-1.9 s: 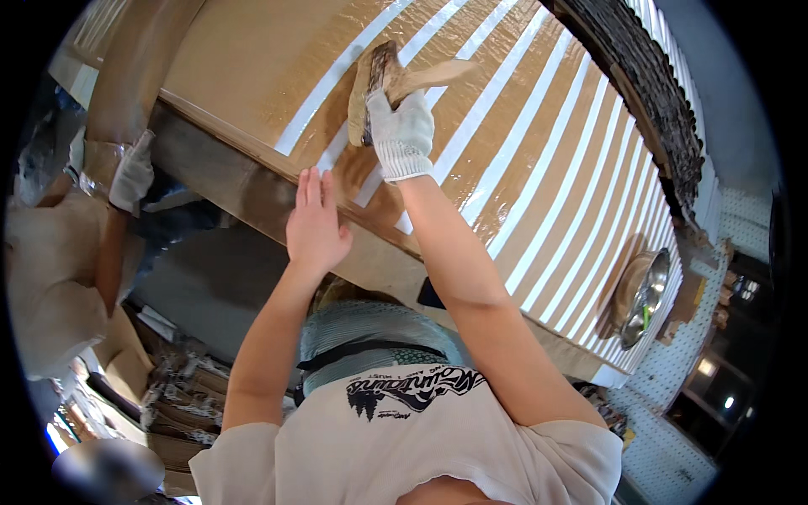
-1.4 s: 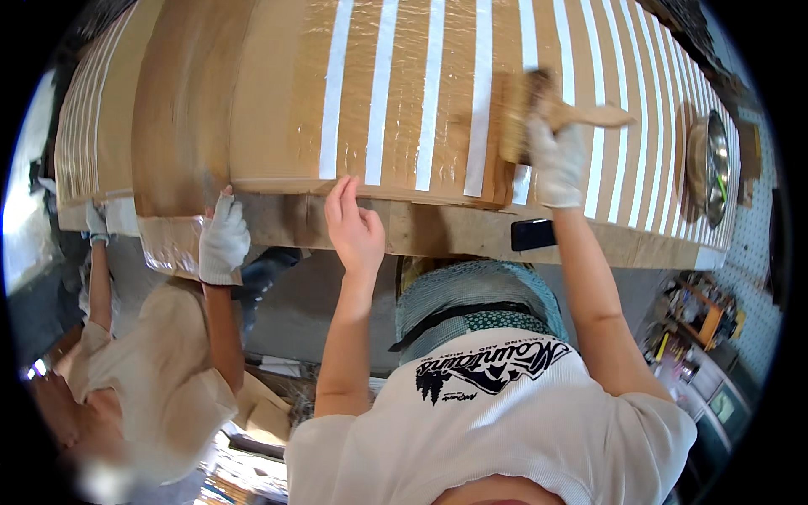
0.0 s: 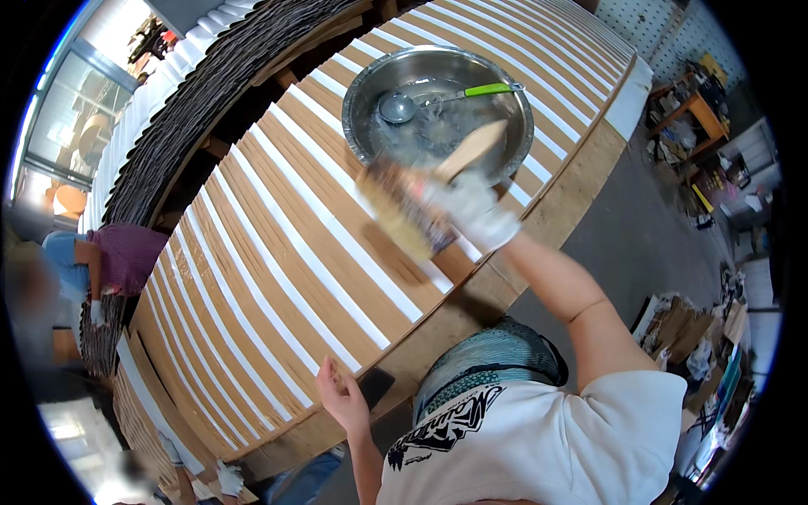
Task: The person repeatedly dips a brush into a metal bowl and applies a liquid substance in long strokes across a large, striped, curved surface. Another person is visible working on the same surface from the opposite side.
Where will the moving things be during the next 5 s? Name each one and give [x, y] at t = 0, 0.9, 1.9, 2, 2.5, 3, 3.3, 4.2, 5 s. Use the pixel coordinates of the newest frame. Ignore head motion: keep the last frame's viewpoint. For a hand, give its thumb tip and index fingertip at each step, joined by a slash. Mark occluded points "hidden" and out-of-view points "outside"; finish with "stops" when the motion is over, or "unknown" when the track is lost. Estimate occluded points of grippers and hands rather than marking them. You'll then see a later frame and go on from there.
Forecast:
wide wooden-handled brush: [414, 202] [486, 113] [230, 276] [225, 266] [190, 203] [285, 392] [261, 374] [290, 352] [228, 233]
left hand: [344, 377]/[326, 360] [391, 391]/[370, 379] [333, 434]/[319, 409] [334, 434]/[320, 409] [346, 446]/[336, 420] [330, 433]/[317, 409] [292, 426]/[276, 417] [295, 409]/[277, 418] [323, 414]/[287, 428]
right hand: [420, 186]/[419, 186] [494, 91]/[492, 93] [235, 275]/[234, 262] [231, 264]/[229, 250] [195, 202]/[194, 189] [291, 386]/[276, 380] [273, 369]/[259, 367] [297, 350]/[290, 348] [236, 231]/[231, 213]

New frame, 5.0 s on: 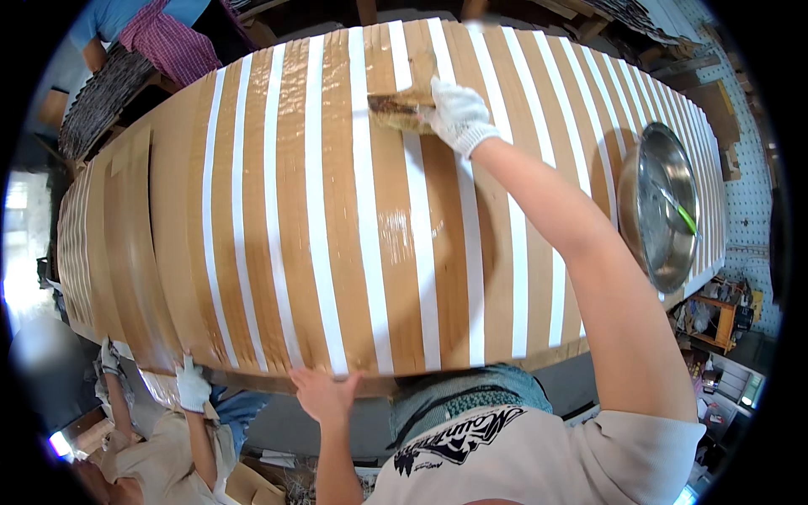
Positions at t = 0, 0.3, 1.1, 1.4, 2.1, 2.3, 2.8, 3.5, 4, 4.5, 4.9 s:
wide wooden-handled brush: [407, 106] [396, 28] [466, 331] [470, 324] [474, 314] [470, 194] [432, 27] outside [333, 18] [253, 48] [436, 44]
left hand: [364, 377]/[300, 370] [367, 387]/[301, 379] [361, 363]/[295, 359] [355, 358]/[300, 360] [361, 364]/[299, 359] [362, 367]/[297, 363] [363, 388]/[295, 380] [365, 388]/[307, 377] [374, 390]/[312, 383] [376, 381]/[334, 376] [377, 383]/[305, 377]
right hand: [422, 113]/[434, 90] [416, 32]/[416, 17] [467, 349]/[461, 329] [496, 317]/[481, 307] [498, 318]/[498, 304] [490, 207]/[504, 189] [446, 34]/[458, 20] [421, 3]/outside [350, 24]/[357, 10] [246, 43]/[263, 48] [443, 26]/[449, 35]

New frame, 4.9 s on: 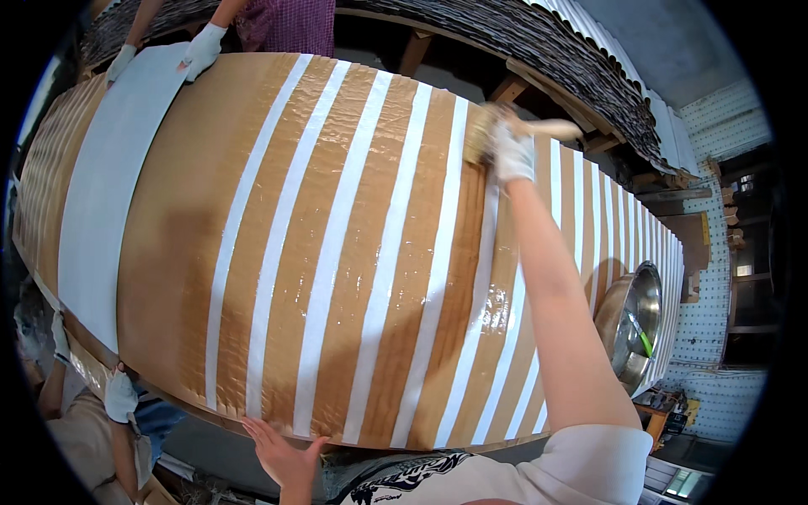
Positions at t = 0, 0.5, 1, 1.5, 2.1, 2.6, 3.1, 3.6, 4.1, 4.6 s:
wide wooden-handled brush: [490, 131] [301, 131] [497, 185] [470, 242] [321, 298] [345, 350] [478, 399] [313, 382] [515, 403] [410, 448]
left hand: [328, 444]/[252, 421] [327, 440]/[255, 417] [331, 433]/[260, 413] [331, 427]/[259, 407] [303, 434]/[256, 410] unknown
right hand: [507, 119]/[504, 127] [318, 115]/[331, 120] [508, 177]/[512, 178] [481, 234]/[479, 236] [327, 305]/[346, 288] [335, 362]/[360, 335] [472, 402]/[487, 392] [311, 400]/[338, 388] [510, 417]/[525, 401] [422, 454]/[421, 441]

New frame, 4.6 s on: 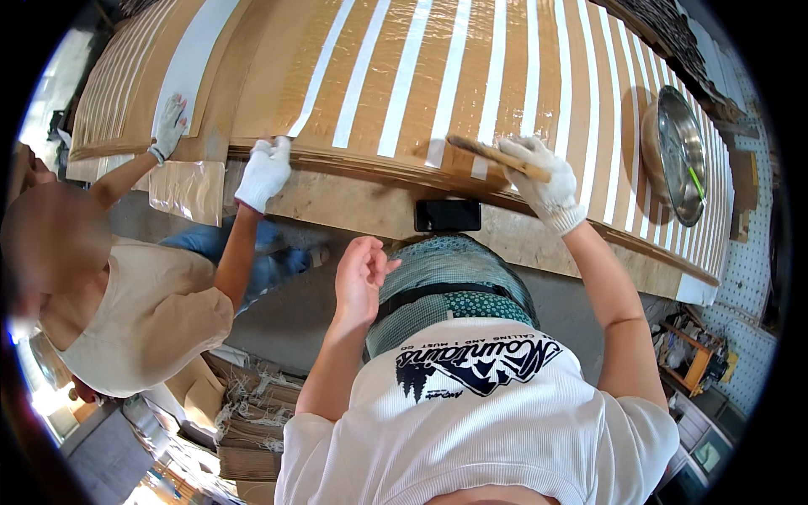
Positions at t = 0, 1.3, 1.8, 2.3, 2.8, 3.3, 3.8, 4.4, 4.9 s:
wide wooden-handled brush: [492, 157] [592, 306] [617, 350] [689, 256] [691, 174] [735, 223] [734, 242] [726, 228] [721, 229]
large steel bowl: [675, 155] [675, 155] [675, 155] [654, 145] [675, 158] [726, 214] [726, 226] stops
left hand: [364, 240]/[377, 247] [562, 262]/[558, 265] [647, 190]/[632, 177] [618, 84]/[613, 95] [604, 72]/[594, 78] [699, 172]/[689, 167] [706, 206]/[698, 199] [694, 247]/[692, 228] [696, 269]/[691, 254]
right hand: [504, 163]/[502, 146] [604, 316]/[597, 307] [626, 361]/[622, 345] [698, 266]/[692, 254] [697, 182]/[688, 173] [739, 231]/[733, 217] [740, 251]/[735, 244] [727, 236]/[726, 235] [725, 226]/[723, 221]

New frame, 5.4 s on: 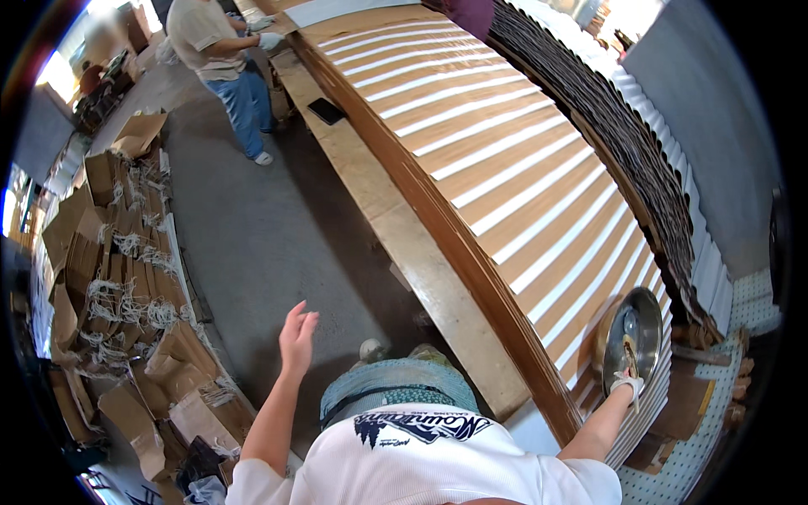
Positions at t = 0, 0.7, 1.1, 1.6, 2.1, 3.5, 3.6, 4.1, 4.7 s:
wide wooden-handled brush: [630, 360] [510, 132] [435, 84] [420, 87] [492, 78] [428, 92] [432, 93] [446, 106] [434, 116]
left hand: [309, 317]/[304, 302] [273, 207]/[273, 189] [301, 150]/[308, 134] [354, 117]/[374, 108] [337, 121]/[358, 120] [355, 105]/[355, 95] [357, 107]/[355, 95] [370, 120]/[355, 91] [360, 123]/[345, 97]
right hand: [642, 378]/[635, 370] [538, 129]/[536, 136] [446, 71]/[458, 81] [426, 94]/[435, 92] [496, 83]/[505, 83] [428, 101]/[430, 93] [433, 104]/[434, 96] [451, 111]/[460, 117] [512, 84]/[514, 82]

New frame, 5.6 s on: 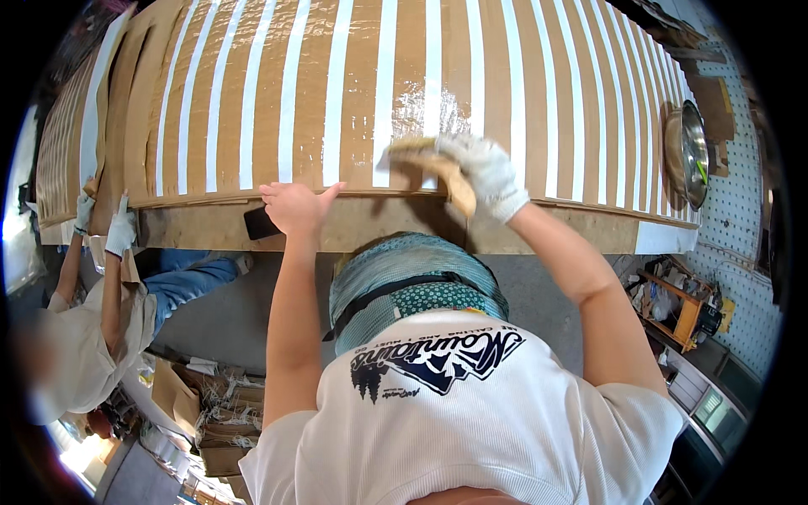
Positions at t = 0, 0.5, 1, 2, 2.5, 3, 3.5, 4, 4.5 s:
wide wooden-handled brush: [425, 160] [440, 170] outside [452, 160] [405, 139] [434, 83] outside outside outside
left hand: [337, 185]/[276, 192] [341, 191]/[274, 194] [341, 210]/[270, 206] [339, 192]/[280, 197] [341, 187]/[299, 197] [340, 190]/[287, 193] [342, 212]/[272, 208] [342, 214]/[278, 204] [349, 208]/[280, 210]
right hand: [453, 153]/[442, 137] [466, 157]/[461, 139] outside [482, 160]/[474, 143] [443, 149]/[435, 136] [458, 98]/[464, 82] outside outside outside

